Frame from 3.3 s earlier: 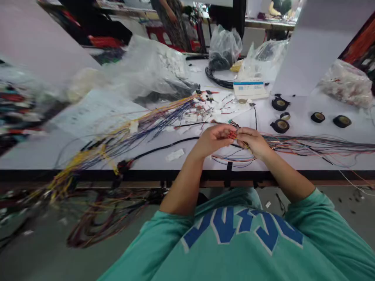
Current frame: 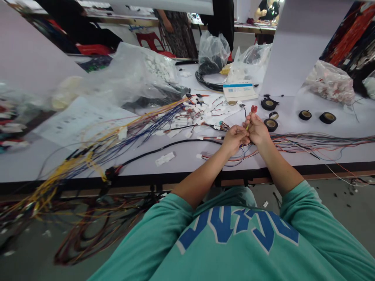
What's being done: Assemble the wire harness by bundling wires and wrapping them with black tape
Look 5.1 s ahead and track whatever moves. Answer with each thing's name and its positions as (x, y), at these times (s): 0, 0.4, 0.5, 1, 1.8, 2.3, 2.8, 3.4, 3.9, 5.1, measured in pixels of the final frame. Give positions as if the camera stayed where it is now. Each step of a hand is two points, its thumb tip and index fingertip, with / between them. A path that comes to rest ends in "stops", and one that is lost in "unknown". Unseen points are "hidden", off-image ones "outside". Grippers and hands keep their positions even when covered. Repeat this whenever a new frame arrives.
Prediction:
black tape roll: (271, 124) (271, 124) (270, 124) (268, 123) (250, 129) (251, 129) (251, 132) (245, 121) (237, 118) (247, 136)
left hand: (250, 130)/(243, 132) (250, 135)/(250, 137) (251, 137)/(252, 139) (245, 132)/(243, 131) (244, 132)/(242, 132) (244, 133)/(242, 131) (245, 133)/(241, 133) (244, 129)/(241, 131) (242, 130)/(238, 130) (241, 138)/(240, 132)
right hand: (248, 111)/(248, 116) (250, 112)/(251, 117) (253, 118)/(254, 121) (265, 127)/(265, 120) (250, 131)/(246, 129) (247, 131)/(246, 133) (243, 131)/(245, 132) (248, 129)/(237, 125) (242, 128)/(237, 127) (239, 121)/(245, 128)

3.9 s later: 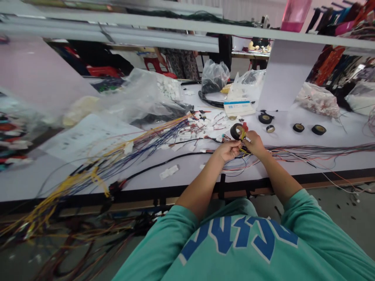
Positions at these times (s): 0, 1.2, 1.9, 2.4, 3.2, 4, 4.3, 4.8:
black tape roll: (237, 131) (247, 148) (249, 153) (244, 152) (241, 144) (234, 160) (237, 162) (243, 152)
left hand: (242, 143)/(239, 143) (242, 150)/(240, 144) (242, 148)/(239, 147) (241, 143)/(235, 147) (236, 148)/(238, 151) (237, 146)/(236, 147) (234, 147)/(233, 151) (234, 149)/(237, 150)
right hand: (242, 140)/(237, 140) (239, 134)/(244, 140) (239, 138)/(246, 143) (237, 146)/(237, 143) (236, 147)/(233, 146) (234, 149)/(238, 154) (239, 154)/(237, 154) (240, 157)/(240, 150)

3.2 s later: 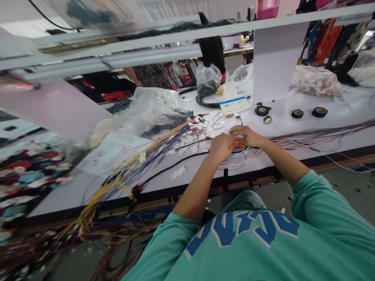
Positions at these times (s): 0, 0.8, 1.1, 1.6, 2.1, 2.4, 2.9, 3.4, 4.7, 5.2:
multicolored wire harness: (239, 144) (237, 144) (236, 144) (238, 145) (238, 142) (239, 144) (237, 144) (242, 145) (239, 147) (247, 143)
black tape roll: (239, 138) (234, 154) (236, 155) (242, 145) (238, 152) (237, 154) (239, 155) (243, 141) (244, 147) (243, 133)
right hand: (234, 141)/(232, 141) (234, 144)/(238, 148) (238, 147)/(236, 148) (240, 150)/(240, 144) (240, 144)/(236, 146) (240, 146)/(238, 147) (244, 165)/(237, 165) (244, 141)/(238, 138) (242, 154)/(244, 146) (245, 139)/(240, 138)

